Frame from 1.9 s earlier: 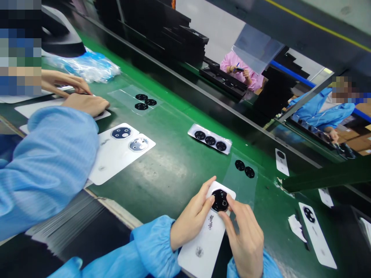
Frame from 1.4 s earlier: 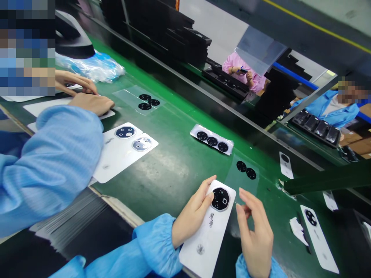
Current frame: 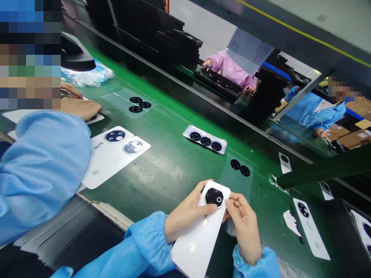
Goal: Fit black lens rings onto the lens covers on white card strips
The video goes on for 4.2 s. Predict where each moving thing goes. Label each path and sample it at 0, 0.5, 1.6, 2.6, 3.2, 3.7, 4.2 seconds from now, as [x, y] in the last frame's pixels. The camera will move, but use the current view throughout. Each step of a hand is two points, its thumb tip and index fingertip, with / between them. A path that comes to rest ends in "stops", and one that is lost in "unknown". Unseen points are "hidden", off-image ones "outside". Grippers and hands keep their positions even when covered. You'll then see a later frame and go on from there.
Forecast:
white phone back cover with black lens cover: [201, 229] [203, 229] [208, 235] [204, 234] [209, 233] [212, 230] [212, 227]
left hand: [221, 205]/[213, 183] [221, 209]/[214, 191] [221, 203]/[220, 198] [220, 196]/[206, 200] [222, 196]/[208, 202] [222, 198]/[214, 201] [218, 189]/[208, 196]
right hand: [227, 200]/[224, 196] [226, 201]/[224, 200] [225, 197]/[226, 209] [220, 199]/[221, 208] [225, 198]/[226, 207] [228, 195]/[227, 203] [225, 196]/[222, 200]

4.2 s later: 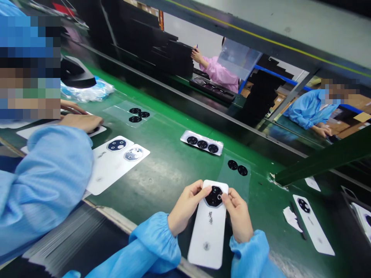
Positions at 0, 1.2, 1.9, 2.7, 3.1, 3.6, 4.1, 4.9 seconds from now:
white phone back cover with black lens cover: [209, 224] [211, 220] [216, 231] [194, 233] [193, 226] [193, 223] [195, 222] [236, 186]
left hand: [213, 187]/[205, 195] [214, 189]/[208, 194] [220, 195]/[209, 200] [208, 176]/[212, 190] [207, 175]/[217, 187] [207, 175]/[216, 187] [207, 174]/[217, 187] [201, 173]/[205, 169]
right hand: [221, 194]/[219, 199] [221, 196]/[220, 202] [219, 197]/[219, 205] [220, 223]/[225, 230] [219, 223]/[224, 230] [218, 223]/[223, 230] [220, 222]/[224, 230] [245, 191]/[244, 184]

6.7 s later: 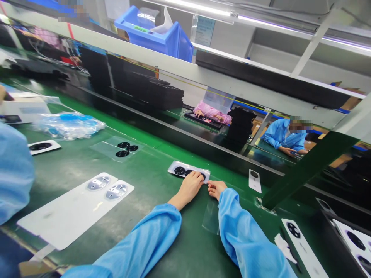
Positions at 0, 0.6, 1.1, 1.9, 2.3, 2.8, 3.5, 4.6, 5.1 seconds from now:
clear sheet of six black lens covers: [189, 172] [188, 172] [193, 151] [230, 231] [232, 222] [250, 211] [221, 230] [219, 217] [220, 216]
right hand: [207, 179]/[206, 180] [205, 169]/[205, 168] [206, 150]/[207, 152] [249, 198]/[255, 207] [256, 210]/[257, 204] [260, 203]/[259, 203] [232, 226]/[234, 211] [216, 187]/[217, 187] [216, 185]/[217, 183]

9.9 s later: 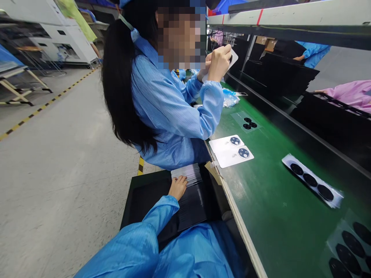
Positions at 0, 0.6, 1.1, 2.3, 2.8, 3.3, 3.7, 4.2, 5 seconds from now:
white phone back cover: hidden hidden [249, 240] outside hidden outside outside stops
left hand: [189, 185]/[189, 179] [188, 181]/[188, 175] [237, 232]/[222, 223] outside outside outside outside outside [296, 234]/[295, 240]

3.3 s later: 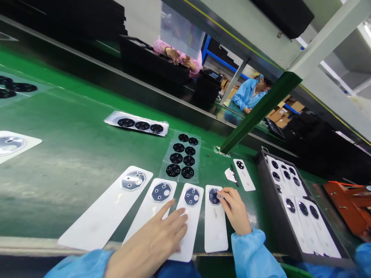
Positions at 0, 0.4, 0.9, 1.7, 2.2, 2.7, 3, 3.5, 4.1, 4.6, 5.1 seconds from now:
small piece of clear tape: hidden hidden hidden hidden hidden hidden hidden [208, 156] [221, 229] [230, 229] [223, 199]
left hand: [186, 240]/[187, 228] [189, 201]/[195, 200] [189, 206]/[194, 198] [123, 188]/[131, 190] [122, 187]/[132, 188] [130, 184]/[137, 180] [129, 186]/[137, 179] [172, 231]/[180, 219] [220, 223]/[215, 241] [235, 219]/[223, 245] [213, 209]/[213, 211]
right hand: [224, 199]/[217, 194] [222, 197]/[214, 192] [218, 196]/[215, 192] [174, 193]/[162, 189] [171, 193]/[162, 189] [172, 193]/[173, 185] [210, 162]/[208, 159] [206, 157]/[207, 159] [226, 245]/[222, 231] [233, 232]/[230, 235] [228, 199]/[224, 202]

